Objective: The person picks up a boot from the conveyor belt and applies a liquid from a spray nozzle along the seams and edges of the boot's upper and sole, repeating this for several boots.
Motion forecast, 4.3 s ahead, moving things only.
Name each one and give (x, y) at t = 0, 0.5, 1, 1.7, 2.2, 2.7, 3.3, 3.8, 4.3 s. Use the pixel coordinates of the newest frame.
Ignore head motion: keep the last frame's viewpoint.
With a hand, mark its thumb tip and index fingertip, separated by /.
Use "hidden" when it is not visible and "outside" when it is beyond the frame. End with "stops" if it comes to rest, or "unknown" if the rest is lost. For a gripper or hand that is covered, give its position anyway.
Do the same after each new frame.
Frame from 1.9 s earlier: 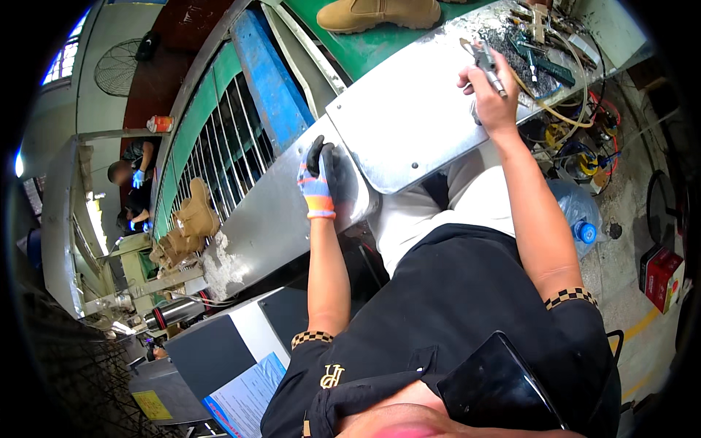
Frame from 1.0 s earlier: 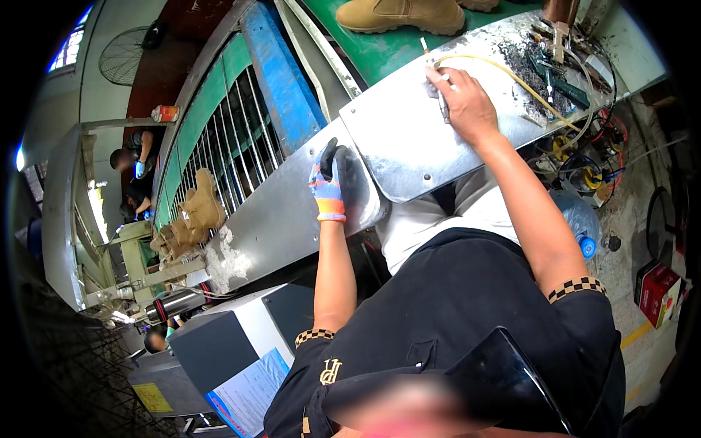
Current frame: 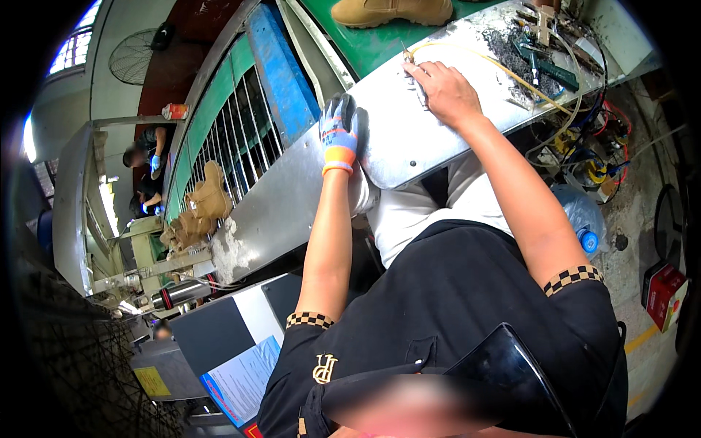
metal spray gun with yellow hose: (417, 79) (419, 84) (426, 82) (430, 83) (454, 99) (449, 132) (307, 104) (342, 106) (384, 146)
tan suede boot: (210, 197) (210, 197) (213, 202) (233, 173) (298, 183) (276, 194) (284, 152) (291, 132) (307, 138)
left hand: (358, 114)/(347, 96) (361, 123)/(348, 102) (193, 193)/(179, 213) (234, 211)/(222, 215) (317, 198)/(282, 163) (239, 184)/(191, 170) (268, 120)/(234, 83) (266, 117)/(248, 65) (236, 102)/(243, 72)
right hand: (427, 84)/(406, 64) (438, 93)/(409, 67) (436, 96)/(411, 65) (437, 94)/(418, 64) (456, 103)/(455, 68) (444, 139)/(438, 111) (304, 121)/(271, 93) (335, 120)/(307, 88) (376, 157)/(362, 128)

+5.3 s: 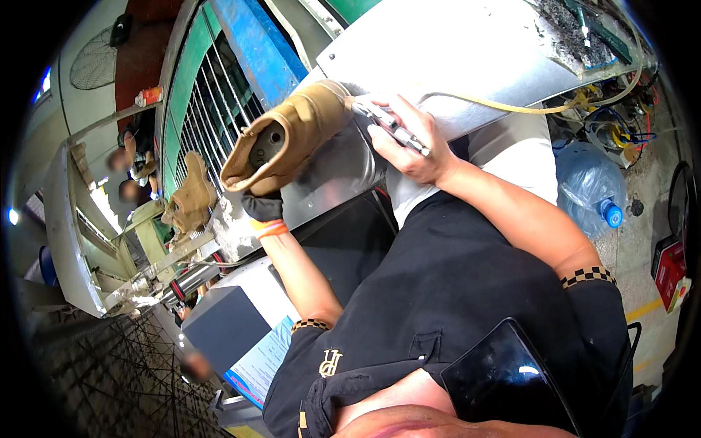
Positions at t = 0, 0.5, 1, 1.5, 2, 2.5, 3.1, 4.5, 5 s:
metal spray gun with yellow hose: (386, 123) (387, 141) (389, 156) (440, 152) (478, 120) (465, 159) (422, 69) (495, 15) (515, 2)
tan suede boot: (290, 134) (307, 162) (312, 140) (319, 130) (333, 140) (330, 151) (332, 150) hidden hidden
left hand: (237, 174)/(245, 151) (295, 226)/(312, 213) (318, 213)/(356, 196) (338, 187)/(400, 176) (373, 133)/(464, 131) (413, 123)/(454, 112) (253, 200)/(229, 166) (285, 56)/(270, 43) (169, 188)/(158, 205)
right hand: (377, 133)/(368, 104) (377, 147)/(363, 115) (380, 167)/(369, 131) (422, 166)/(411, 142) (454, 140)/(441, 118) (454, 166)/(452, 125) (416, 98)/(416, 47) (485, 27)/outside (498, 10)/outside

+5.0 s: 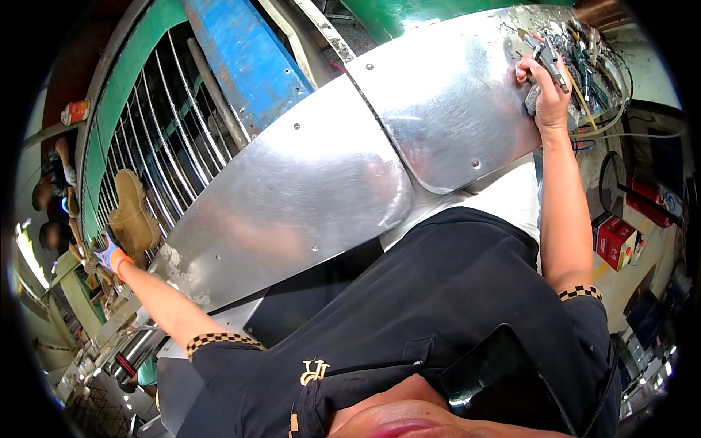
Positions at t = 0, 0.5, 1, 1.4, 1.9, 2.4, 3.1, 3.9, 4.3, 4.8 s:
metal spray gun with yellow hose: (549, 61) (554, 65) (540, 63) (533, 58) (573, 96) (557, 114) (583, 133) (473, 146) (477, 153) (443, 147)
tan suede boot: (133, 217) (148, 201) (149, 197) (268, 221) (288, 223) (298, 244) (429, 160) (325, 112) (309, 128) (287, 149)
left hand: (107, 222)/(96, 243) (121, 206)/(118, 222) (158, 235)/(164, 243) (301, 281)/(283, 265) (313, 153)/(288, 105) (157, 297)/(73, 280) (318, 12)/outside (183, 15)/outside (173, 64)/(226, 26) (216, 183)/(233, 155)
right hand: (534, 65)/(532, 42) (539, 65)/(537, 43) (527, 64)/(527, 42) (519, 62)/(520, 38) (566, 98)/(570, 71) (549, 120)/(549, 90) (563, 159)/(577, 55) (465, 164)/(444, 122) (470, 170)/(456, 129) (435, 159)/(425, 123)

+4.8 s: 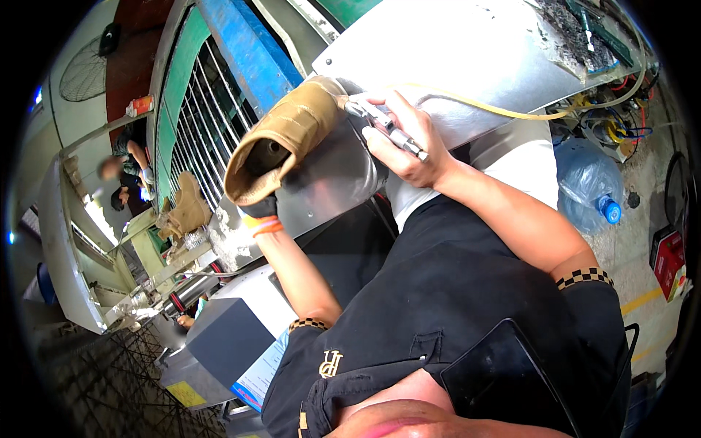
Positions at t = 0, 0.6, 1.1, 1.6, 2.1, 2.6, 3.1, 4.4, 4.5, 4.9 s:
metal spray gun with yellow hose: (382, 123) (379, 134) (392, 152) (461, 160) (496, 153) (478, 141) (447, 128) (498, 15) (507, 13) (523, 3)
tan suede boot: (287, 137) (305, 158) (309, 139) (321, 150) (330, 159) (345, 164) (339, 169) outside outside hidden
left hand: (228, 169)/(246, 145) (302, 228)/(331, 213) (332, 205)/(383, 187) (349, 189)/(427, 176) (382, 130)/(482, 123) (320, 235)/(299, 186) (266, 203)/(264, 181) outside (283, 40)/(271, 25) (201, 179)/(187, 186)
right hand: (371, 136)/(363, 103) (375, 146)/(362, 114) (385, 162)/(372, 130) (447, 182)/(427, 155) (470, 168)/(462, 137) (461, 154)/(455, 123) (439, 140)/(423, 102) (488, 17)/outside (493, 14)/outside (506, 6)/outside

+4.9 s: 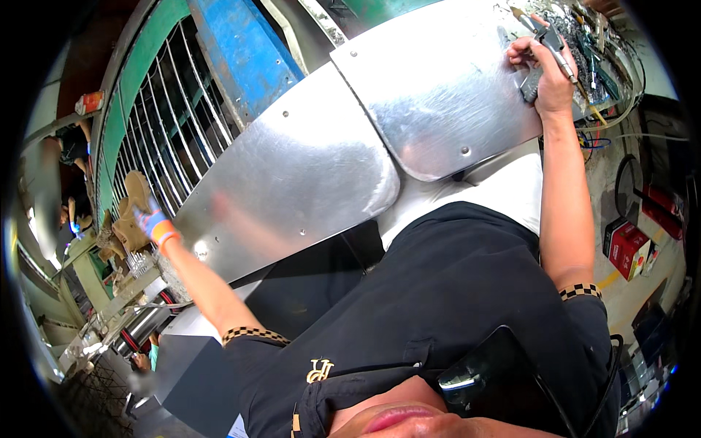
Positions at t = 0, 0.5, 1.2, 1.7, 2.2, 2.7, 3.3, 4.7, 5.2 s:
metal spray gun with yellow hose: (549, 42) (561, 48) (550, 41) (531, 39) (593, 100) (594, 142) (509, 67) (446, 120) (419, 131)
tan suede boot: (135, 214) (140, 214) (139, 192) (285, 200) (275, 201) (338, 127) (309, 100) (268, 125) (261, 155)
left hand: (149, 194)/(133, 203) (122, 219)/(122, 238) (137, 221)/(141, 231) (305, 288)/(283, 275) (298, 169)/(252, 130) (219, 90)/outside outside (190, 149)/(208, 119) (244, 233)/(257, 213)
right hand: (536, 42)/(526, 23) (547, 46)/(530, 39) (537, 42)/(528, 21) (512, 46)/(506, 34) (581, 97)/(583, 75) (573, 168)/(569, 87) (490, 97)/(461, 12) (433, 130)/(419, 107) (411, 142)/(399, 106)

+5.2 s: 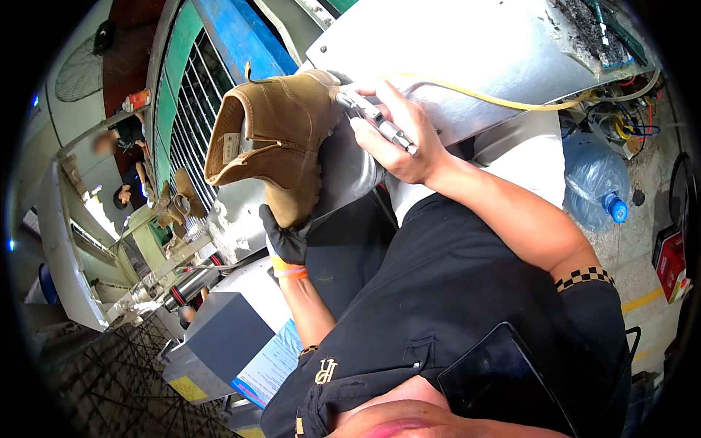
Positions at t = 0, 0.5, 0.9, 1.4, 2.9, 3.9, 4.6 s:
metal spray gun with yellow hose: (372, 116) (372, 144) (412, 134) (466, 132) (504, 5) (497, 1) outside
tan suede boot: (280, 140) (294, 133) (298, 131) (311, 137) (308, 179) hidden hidden
left hand: (261, 207)/(278, 189) (303, 214)/(347, 198) (328, 187)/(395, 173) (351, 143)/(439, 139) (243, 217)/(241, 204) outside (302, 62)/(292, 51)
right hand: (361, 128)/(352, 95) (364, 156)/(356, 121) (396, 150)/(382, 129) (446, 151)/(432, 126) (490, 4)/outside (486, 7)/outside outside

